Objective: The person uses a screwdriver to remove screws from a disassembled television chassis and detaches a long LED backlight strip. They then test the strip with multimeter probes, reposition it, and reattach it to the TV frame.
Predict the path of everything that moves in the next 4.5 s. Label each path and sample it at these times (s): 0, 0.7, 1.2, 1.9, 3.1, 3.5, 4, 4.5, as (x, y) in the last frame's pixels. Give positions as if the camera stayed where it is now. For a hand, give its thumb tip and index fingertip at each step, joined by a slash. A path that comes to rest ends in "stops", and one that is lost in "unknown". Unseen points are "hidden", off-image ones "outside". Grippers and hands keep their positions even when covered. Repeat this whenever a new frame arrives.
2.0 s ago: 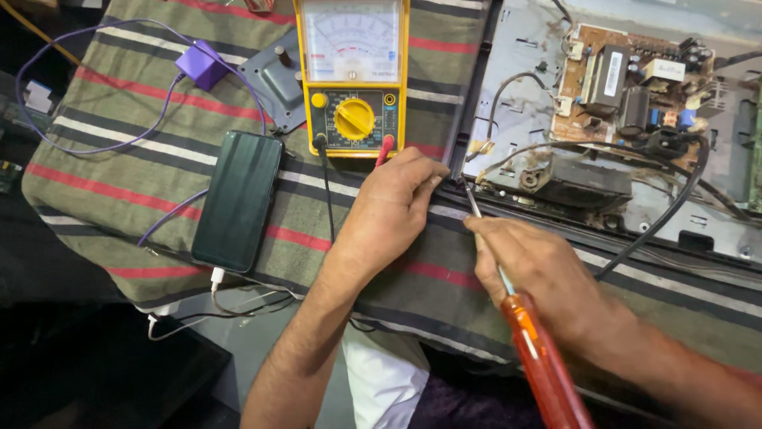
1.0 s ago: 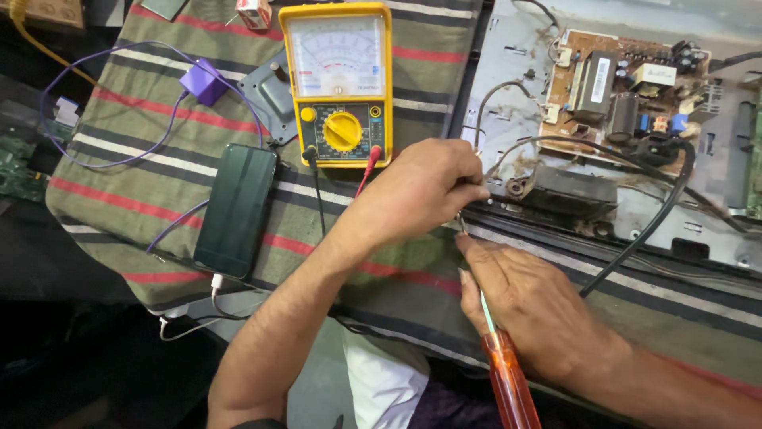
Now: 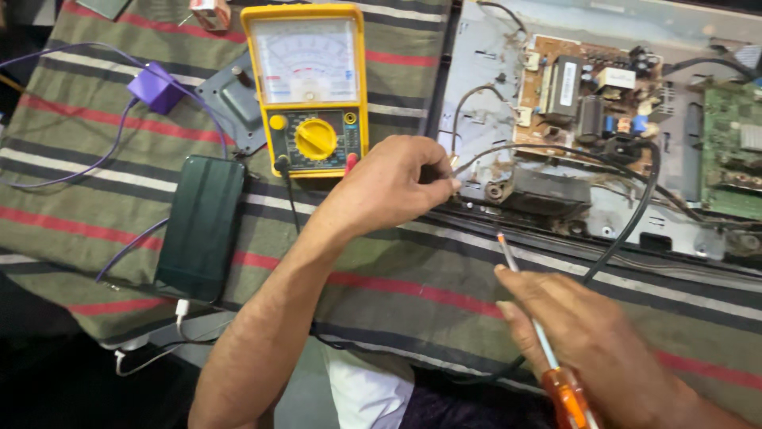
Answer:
screwdriver with red-orange handle: (557, 375) (602, 341) (595, 349) (631, 303) (622, 240) (563, 323) (502, 357) (503, 367)
long narrow LED strip with wire lead: (500, 214) (500, 214) (500, 214) (500, 214) (500, 214) (500, 214) (500, 214) (431, 212)
left hand: (454, 186)/(445, 180) (408, 195)/(396, 192) (391, 189)/(380, 189) (388, 178)/(375, 176) (384, 177)/(370, 176) (382, 180)/(368, 179) (379, 181)/(366, 179) (372, 179)/(365, 181)
right hand: (509, 316)/(507, 275) (534, 277)/(523, 252) (540, 278)/(535, 256) (563, 247)/(535, 243) (546, 210)/(519, 223) (506, 262)/(496, 246) (479, 300)/(478, 265) (491, 316)/(487, 286)

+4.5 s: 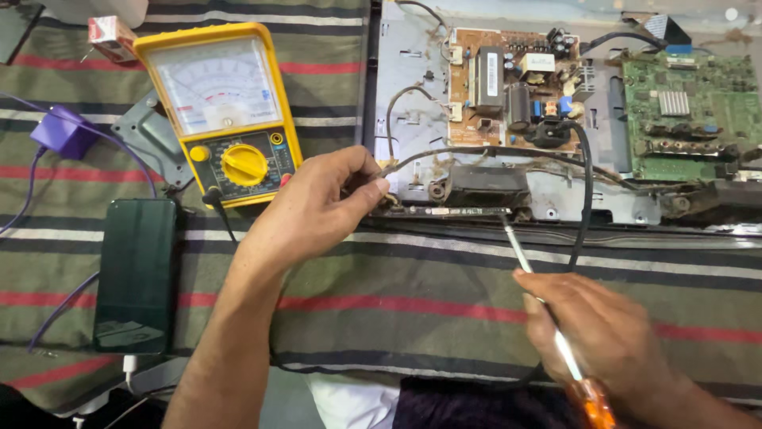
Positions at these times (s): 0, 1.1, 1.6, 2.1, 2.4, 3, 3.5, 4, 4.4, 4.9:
screwdriver with red-orange handle: (571, 367) (378, 360) stops
long narrow LED strip with wire lead: (450, 211) (426, 247) (439, 244) (449, 260) (461, 257) (475, 256) (468, 258) (457, 254) (465, 242) (450, 224)
left hand: (385, 185)/(375, 189) (355, 190)/(365, 203) (336, 190)/(369, 190) (398, 231)/(399, 228) (386, 217)/(397, 225) (372, 209)/(395, 225) (391, 224)/(399, 229) (356, 191)/(373, 207) (341, 180)/(359, 198) (323, 186)/(348, 196)
right hand: (533, 311)/(525, 279) (428, 272)/(427, 228) (456, 268)/(448, 270) (456, 264)/(449, 271) (464, 252)/(459, 260) (482, 249)/(478, 255) (475, 260)/(466, 256) (495, 273)/(469, 259) (520, 276)/(492, 247) (530, 258)/(520, 251)

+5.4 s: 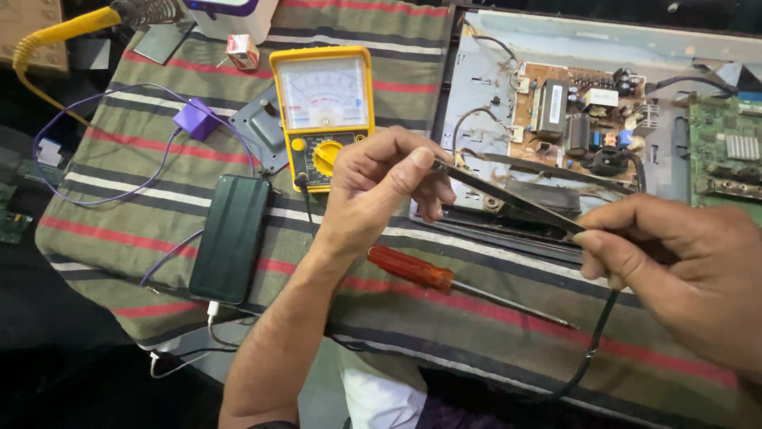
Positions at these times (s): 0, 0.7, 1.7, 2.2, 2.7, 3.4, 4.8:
long narrow LED strip with wire lead: (512, 199) (469, 215) (435, 228) (440, 227) (435, 232) (630, 223) (719, 169)
left hand: (421, 157)/(441, 160) (399, 141)/(410, 146) (394, 143)/(413, 132) (396, 141)/(412, 130) (395, 143)/(412, 130) (556, 170)/(588, 143) (624, 156)/(614, 107)
right hand: (592, 239)/(579, 234) (528, 287)/(553, 276) (429, 278)/(449, 270) (468, 290)/(490, 278) (438, 286)/(456, 274) (666, 282)/(667, 239) (687, 161)/(668, 161)

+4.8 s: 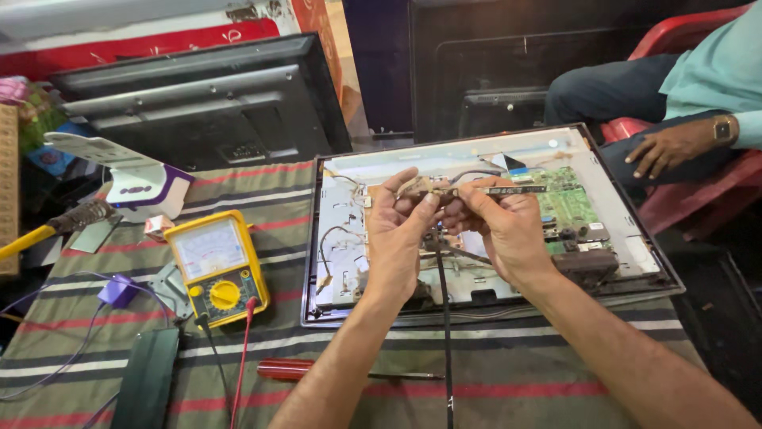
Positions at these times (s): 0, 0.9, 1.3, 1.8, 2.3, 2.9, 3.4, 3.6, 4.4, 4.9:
long narrow LED strip with wire lead: (491, 191) (458, 191) (467, 190) stops
left hand: (429, 199)/(415, 170) (407, 202)/(401, 185) stops
right hand: (470, 191)/(462, 195) (513, 168)/(476, 186) (539, 167)/(483, 179) (537, 171)/(485, 182) (538, 172)/(486, 183) (538, 175)/(488, 186) (532, 179)/(490, 181) stops

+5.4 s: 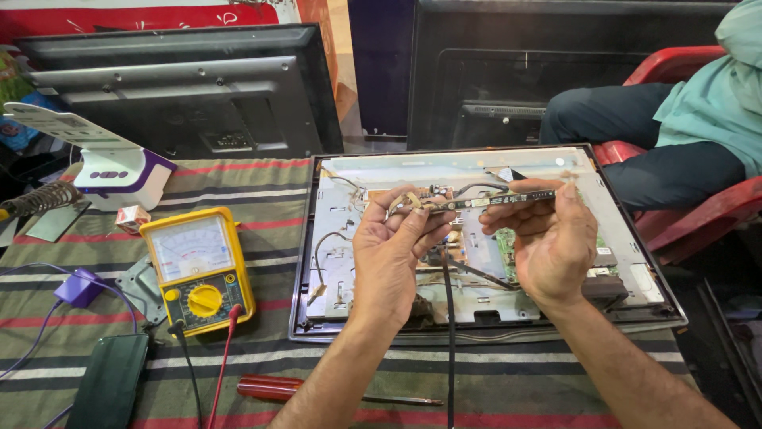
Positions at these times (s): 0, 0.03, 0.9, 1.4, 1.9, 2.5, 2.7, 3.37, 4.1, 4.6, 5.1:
long narrow LED strip with wire lead: (497, 200) (497, 200) (498, 201) (505, 203) (516, 205) (530, 198) (532, 198) (537, 196) (525, 209) stops
left hand: (418, 209)/(414, 190) (418, 209)/(414, 189) (413, 210)/(422, 189) (423, 211)/(433, 187) (427, 213)/(442, 193) (428, 213)/(428, 196) (424, 215)/(416, 219) (459, 231)/(471, 225) (451, 224)/(462, 244) (449, 228)/(458, 230) (453, 230)/(468, 228)
right hand: (573, 187)/(520, 188) (573, 187)/(520, 188) (584, 183)/(534, 189) (499, 206)/(493, 195) (524, 198)/(493, 205) (536, 200)/(517, 199) (542, 193)/(520, 202) (543, 197)/(520, 208) (534, 207)/(511, 210) stops

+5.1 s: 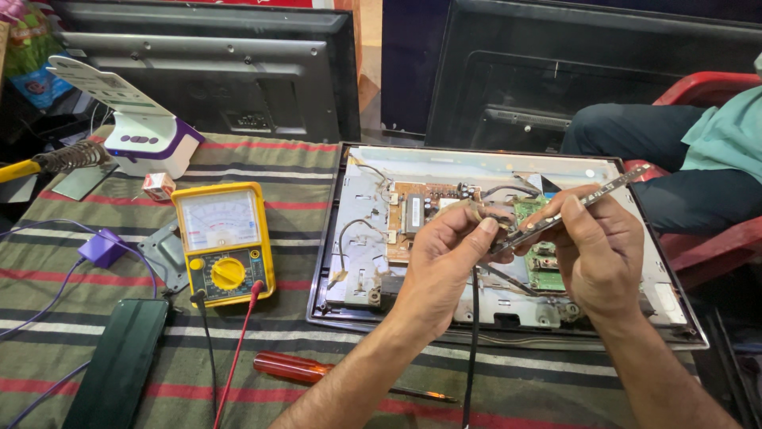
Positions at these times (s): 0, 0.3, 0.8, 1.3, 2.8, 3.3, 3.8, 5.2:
long narrow LED strip with wire lead: (569, 210) (566, 211) (576, 207) (581, 205) (589, 222) (595, 208) (597, 207) (581, 200)
left hand: (490, 223)/(505, 223) (483, 218)/(494, 232) (478, 212)/(509, 217) (504, 229)/(514, 217) (484, 221)/(494, 214) (489, 220)/(500, 210) stops
right hand: (577, 205)/(550, 214) (575, 207)/(548, 218) (587, 202)/(560, 206) (589, 198)/(562, 211) (523, 240)/(515, 246) (528, 228)/(521, 231) (525, 228)/(523, 229) (546, 226)/(524, 217)

